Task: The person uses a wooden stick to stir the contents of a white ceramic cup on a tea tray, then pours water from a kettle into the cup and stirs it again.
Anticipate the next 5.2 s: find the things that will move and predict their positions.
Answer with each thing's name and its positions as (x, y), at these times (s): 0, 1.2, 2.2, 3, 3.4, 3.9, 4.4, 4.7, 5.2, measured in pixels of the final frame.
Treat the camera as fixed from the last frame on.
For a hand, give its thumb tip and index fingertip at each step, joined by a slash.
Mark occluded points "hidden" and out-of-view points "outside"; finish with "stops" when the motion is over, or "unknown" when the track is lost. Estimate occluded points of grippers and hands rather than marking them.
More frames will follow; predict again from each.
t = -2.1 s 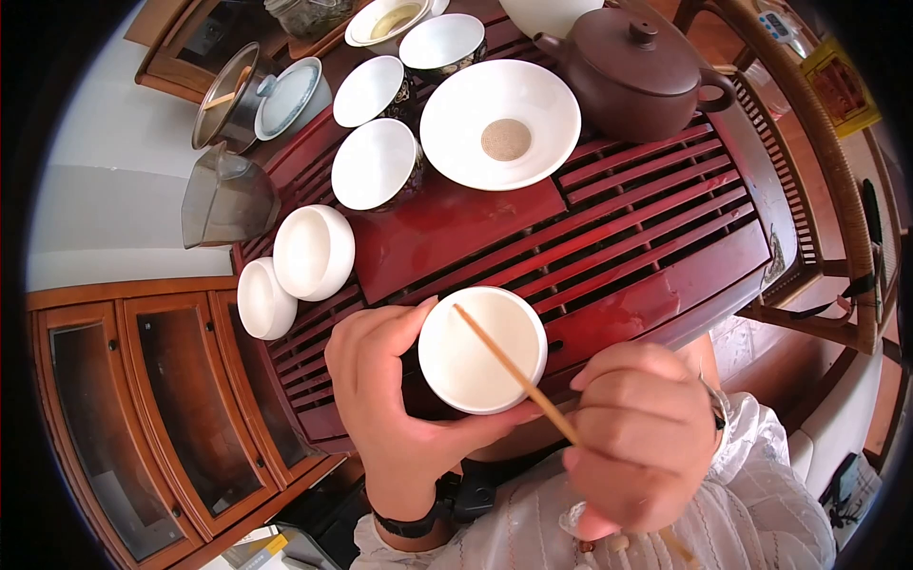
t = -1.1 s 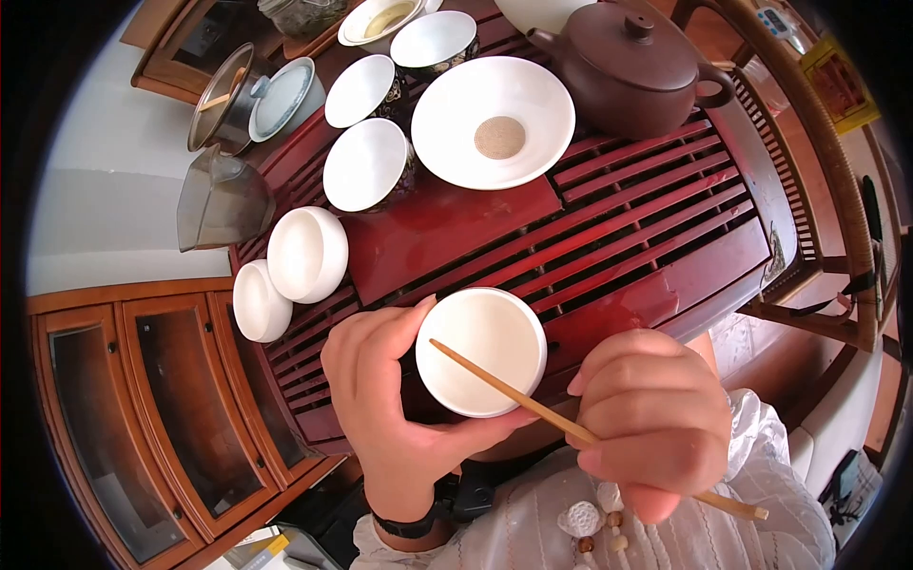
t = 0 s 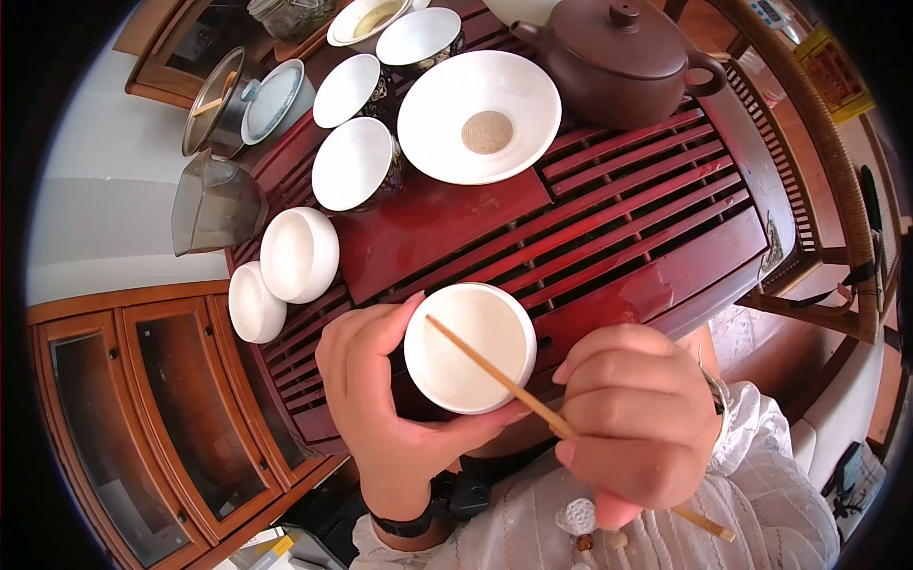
right hand: (585, 548)/(562, 446) (529, 515)/(559, 455) (585, 547)/(566, 450) (584, 556)/(565, 457) (583, 540)/(566, 440) (580, 547)/(561, 449) (619, 546)/(582, 453) (612, 550)/(577, 457) (600, 556)/(575, 459)

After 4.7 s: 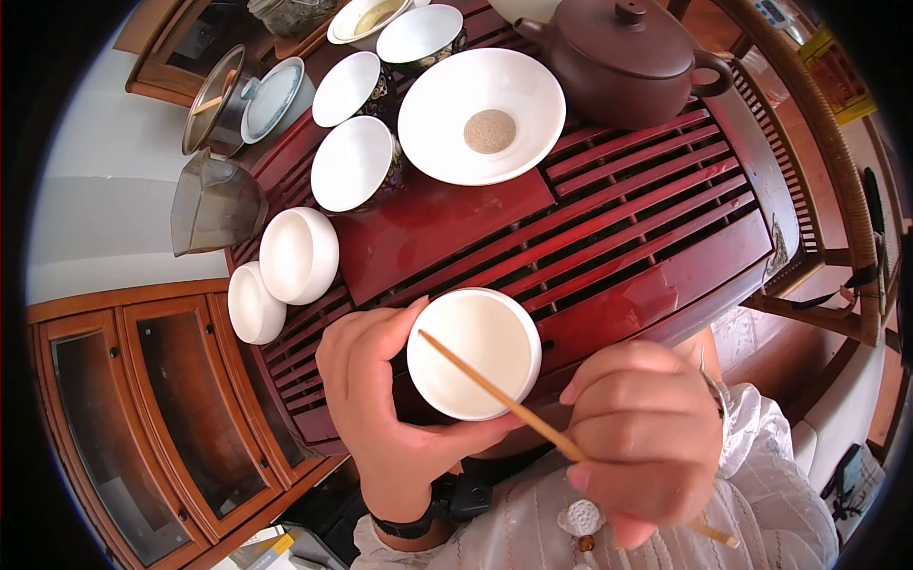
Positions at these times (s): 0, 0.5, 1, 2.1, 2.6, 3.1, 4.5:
wooden stir stick: (571, 449) (566, 451) (568, 452) (559, 450) (562, 448) (564, 444) (582, 422)
right hand: (615, 558)/(581, 464) (603, 563)/(579, 467) (609, 562)/(578, 468) (612, 560)/(583, 473) (612, 560)/(582, 473) (612, 558)/(586, 471) (618, 523)/(590, 428)

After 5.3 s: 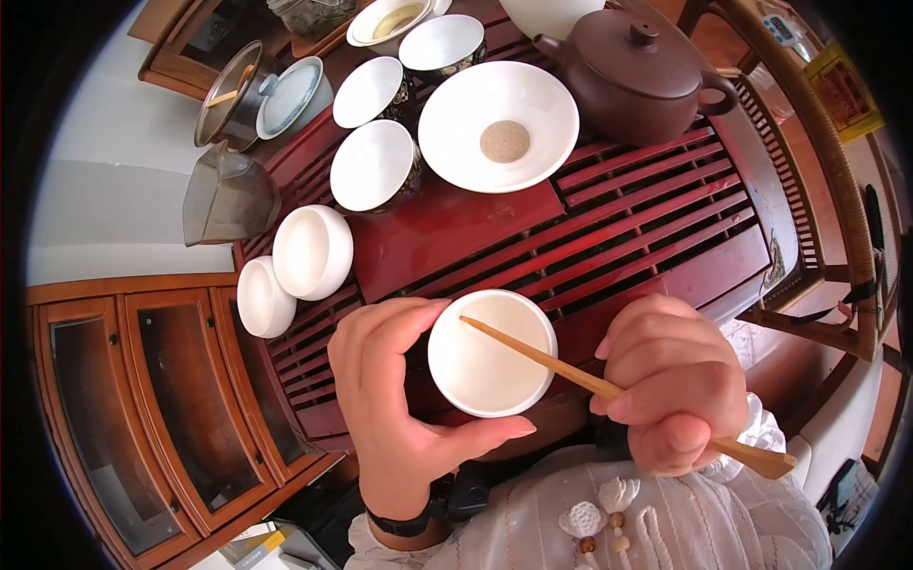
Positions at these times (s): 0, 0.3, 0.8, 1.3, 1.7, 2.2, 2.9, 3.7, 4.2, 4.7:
wooden stir stick: (619, 396) (599, 409) (585, 419) (569, 438) (570, 436) (574, 431) (568, 437) (571, 434) (566, 440) (567, 447)
right hand: (616, 455)/(611, 401) (636, 493)/(600, 412) (634, 512)/(587, 426) (575, 533)/(570, 449) (552, 517)/(567, 459) (573, 528)/(569, 454) (547, 516)/(566, 460) (544, 515)/(564, 457) (546, 521)/(564, 465) (556, 530)/(566, 463)

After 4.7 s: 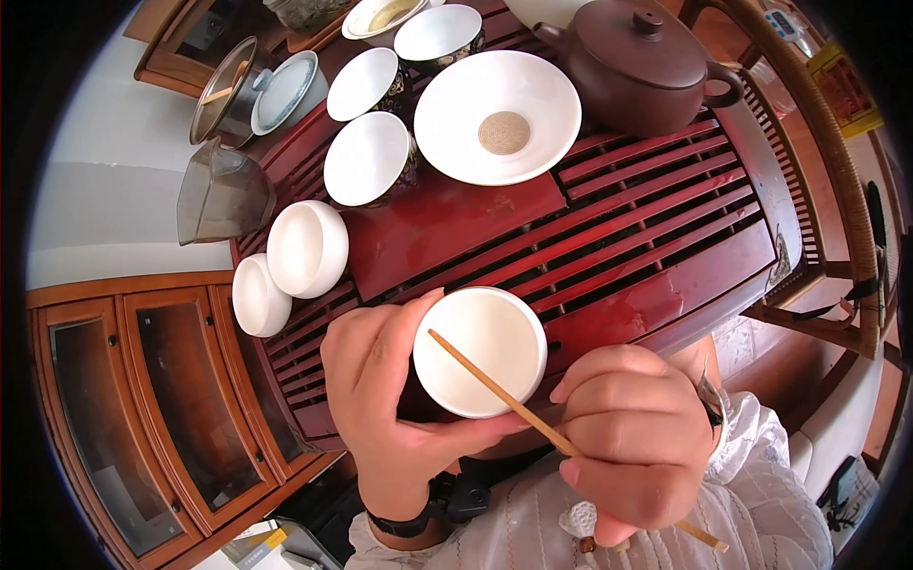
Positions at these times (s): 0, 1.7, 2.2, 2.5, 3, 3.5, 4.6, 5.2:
wooden stir stick: (569, 450) hidden (571, 452) (572, 449) (596, 420) (598, 440) (582, 448) (585, 439)

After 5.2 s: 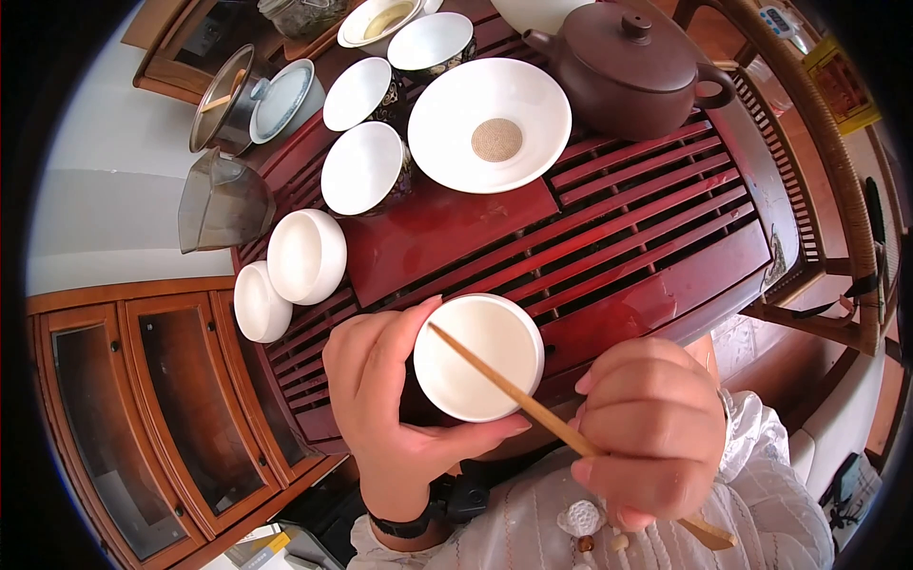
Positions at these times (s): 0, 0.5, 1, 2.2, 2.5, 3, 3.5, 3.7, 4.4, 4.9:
right hand: (604, 539)/(582, 459) (562, 497)/(567, 453) (558, 503)/(563, 450) (614, 527)/(588, 453) (615, 533)/(588, 458) (585, 512)/(579, 456) (569, 502)/(572, 454) (569, 502)/(571, 453) (558, 501)/(562, 456) (561, 510)/(567, 458)

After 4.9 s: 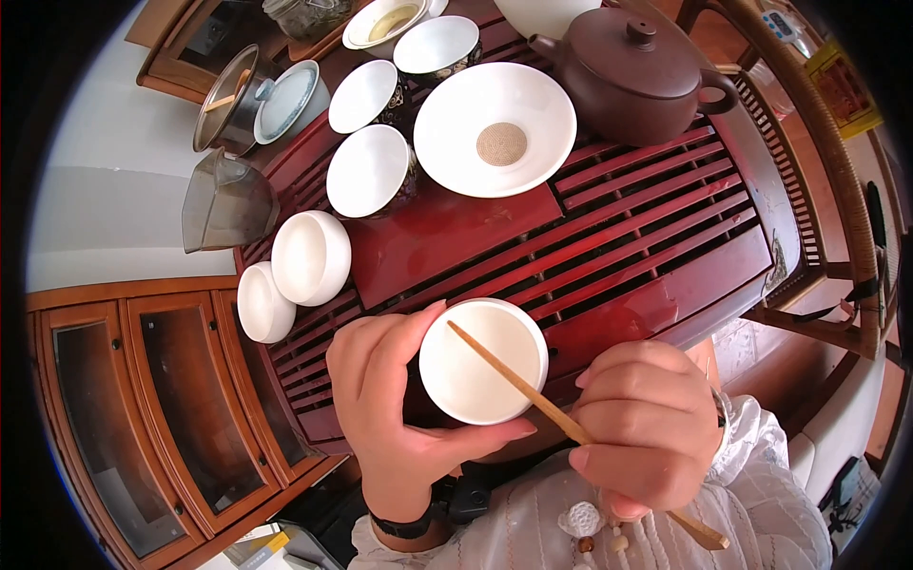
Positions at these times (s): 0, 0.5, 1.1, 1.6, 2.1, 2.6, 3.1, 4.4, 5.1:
wooden stir stick: (582, 439) (575, 445) (592, 430) (592, 432) (588, 441) (595, 431) (599, 436) (610, 427) (603, 434)
right hand: (564, 512)/(570, 459) (572, 513)/(570, 463) (569, 498)/(572, 444) (626, 506)/(590, 437) (580, 503)/(575, 451) (606, 492)/(586, 441) (613, 497)/(595, 443) (592, 485)/(588, 441) (592, 489)/(590, 441)

